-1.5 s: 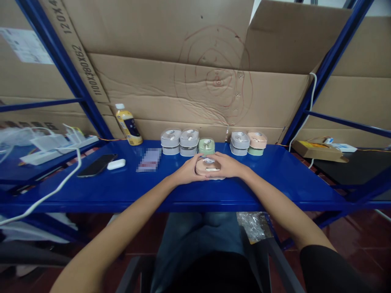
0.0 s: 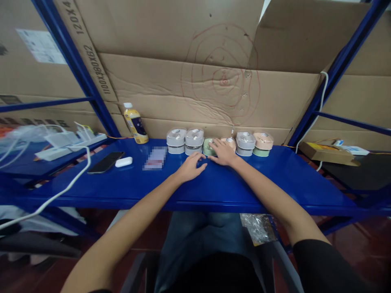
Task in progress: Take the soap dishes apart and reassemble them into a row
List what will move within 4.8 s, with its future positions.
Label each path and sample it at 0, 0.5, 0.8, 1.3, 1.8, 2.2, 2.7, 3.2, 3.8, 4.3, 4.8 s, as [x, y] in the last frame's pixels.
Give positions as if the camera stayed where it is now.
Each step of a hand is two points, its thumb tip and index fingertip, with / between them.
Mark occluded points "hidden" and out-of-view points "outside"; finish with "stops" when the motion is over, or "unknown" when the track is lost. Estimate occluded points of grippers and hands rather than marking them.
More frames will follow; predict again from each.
green soap dish tray: [210, 147] [214, 163] [216, 169] [212, 157] [210, 158] [217, 167] [218, 169] [217, 168] [210, 150] [212, 146] [212, 146]
clear soap dish lid: [210, 143] [214, 158] [222, 153] [236, 148] [236, 148] [219, 159] [218, 164] [217, 163] [210, 145] [212, 141] [212, 141]
cream soap dish base: hidden [218, 172] [218, 178] [219, 173] [219, 173] [219, 173] [221, 178] [217, 176] [210, 157] [211, 152] [211, 152]
grey lidded soap dish: [194, 138] [194, 138] [194, 138] [194, 138] [194, 138] [194, 138] [194, 138] [194, 138] [195, 137] [201, 137] [217, 167]
left hand: [207, 164]/[207, 160] [209, 167]/[205, 150] [212, 180]/[212, 156] [203, 161]/[204, 160] [204, 163]/[204, 160] [213, 177]/[210, 153] [213, 180]/[211, 153] [209, 173]/[206, 151] [202, 147]/[202, 132] [204, 148]/[205, 134] [214, 183]/[220, 161]
right hand: [210, 158]/[210, 144] [209, 168]/[215, 155] [223, 166]/[218, 149] [233, 156]/[233, 147] [232, 158]/[232, 148] [222, 174]/[215, 154] [219, 177]/[210, 158] [220, 182]/[213, 156] [206, 159]/[211, 147] [213, 147]/[216, 140] [216, 178]/[213, 155]

